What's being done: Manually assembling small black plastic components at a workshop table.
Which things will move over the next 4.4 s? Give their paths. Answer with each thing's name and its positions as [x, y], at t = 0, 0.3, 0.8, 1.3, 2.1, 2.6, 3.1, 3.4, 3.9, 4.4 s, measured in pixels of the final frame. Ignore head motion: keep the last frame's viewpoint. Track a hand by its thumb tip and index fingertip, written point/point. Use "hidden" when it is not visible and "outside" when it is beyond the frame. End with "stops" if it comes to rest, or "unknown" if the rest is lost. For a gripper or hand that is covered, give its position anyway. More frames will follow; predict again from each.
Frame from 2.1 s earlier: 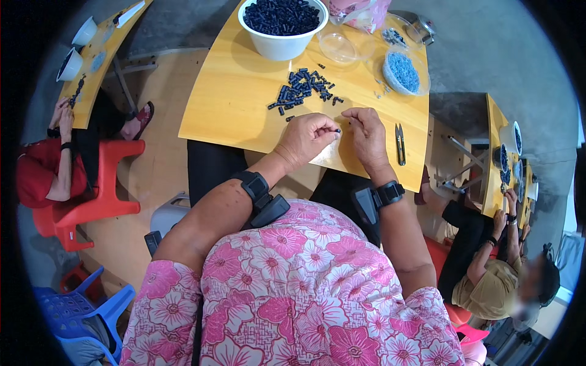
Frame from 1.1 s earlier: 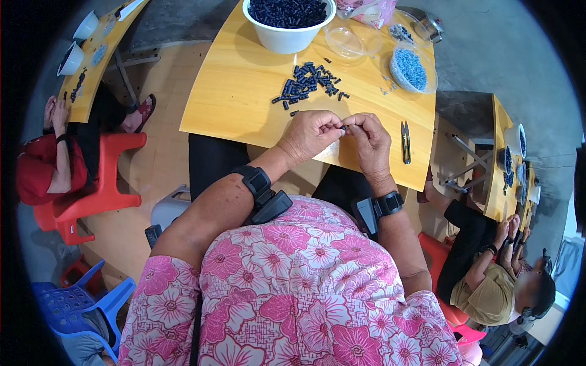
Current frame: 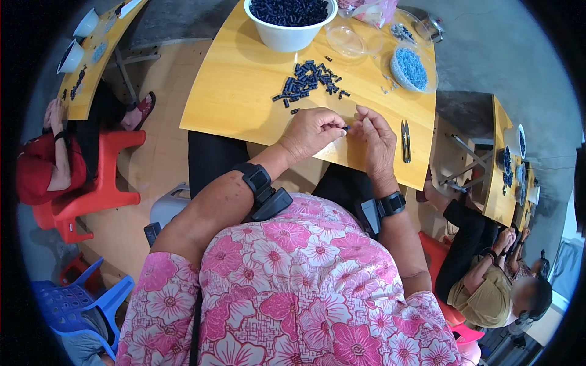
small black plastic component: [346, 128] [349, 144] hidden hidden hidden hidden [344, 135] [343, 135] [343, 137] hidden
left hand: [340, 132]/[339, 127] [340, 145]/[341, 141] [340, 148]/[338, 137] [341, 150]/[340, 136] [340, 151]/[337, 144] [336, 144]/[337, 138] [342, 140]/[339, 133] [338, 138]/[338, 132] [339, 141]/[339, 136] [339, 148]/[339, 134]
right hand: [362, 120]/[356, 110] [351, 102]/[345, 91] [326, 109]/[324, 99] [313, 124]/[317, 106] [323, 117]/[316, 110] [340, 104]/[332, 104] [353, 127]/[351, 121] [347, 139]/[347, 135] [351, 138]/[349, 133] [331, 104]/[326, 97]

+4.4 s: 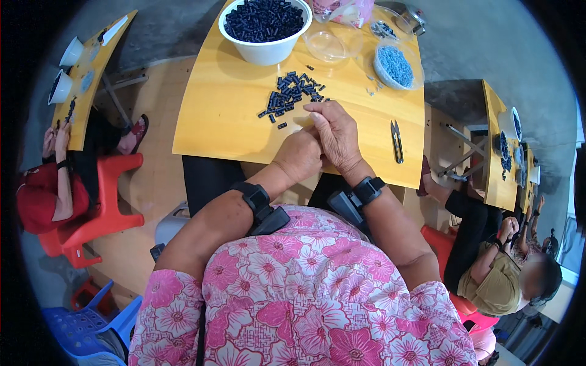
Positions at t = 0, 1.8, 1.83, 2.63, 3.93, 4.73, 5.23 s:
left hand: [330, 156]/[328, 142] [331, 157]/[331, 142] [331, 157]/[332, 142] [327, 155]/[327, 142] [330, 161]/[327, 149] [332, 152]/[331, 149] [337, 159]/[336, 160]
right hand: [316, 114]/[311, 108] [309, 122]/[308, 119] [310, 121]/[308, 118] [306, 119]/[308, 120] [303, 126]/[305, 121] [342, 151]/[337, 140] [346, 154]/[337, 149]

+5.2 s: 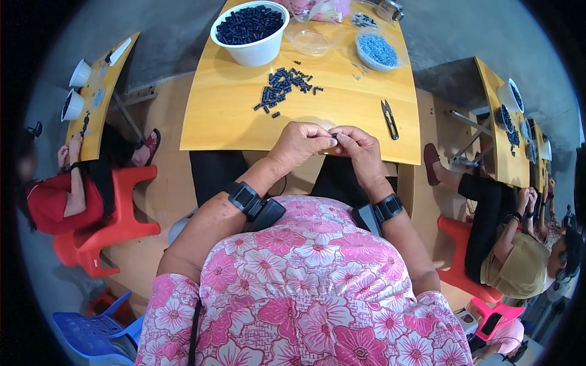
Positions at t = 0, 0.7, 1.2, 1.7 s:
small black plastic component: [334, 136] [393, 148] hidden hidden
left hand: [331, 142]/[331, 144] [309, 137]/[312, 131] [310, 153]/[310, 151] [308, 156]/[310, 154]
right hand: [339, 136]/[331, 133] [397, 148]/[394, 146] [393, 153]/[390, 149] [288, 120]/[282, 114]

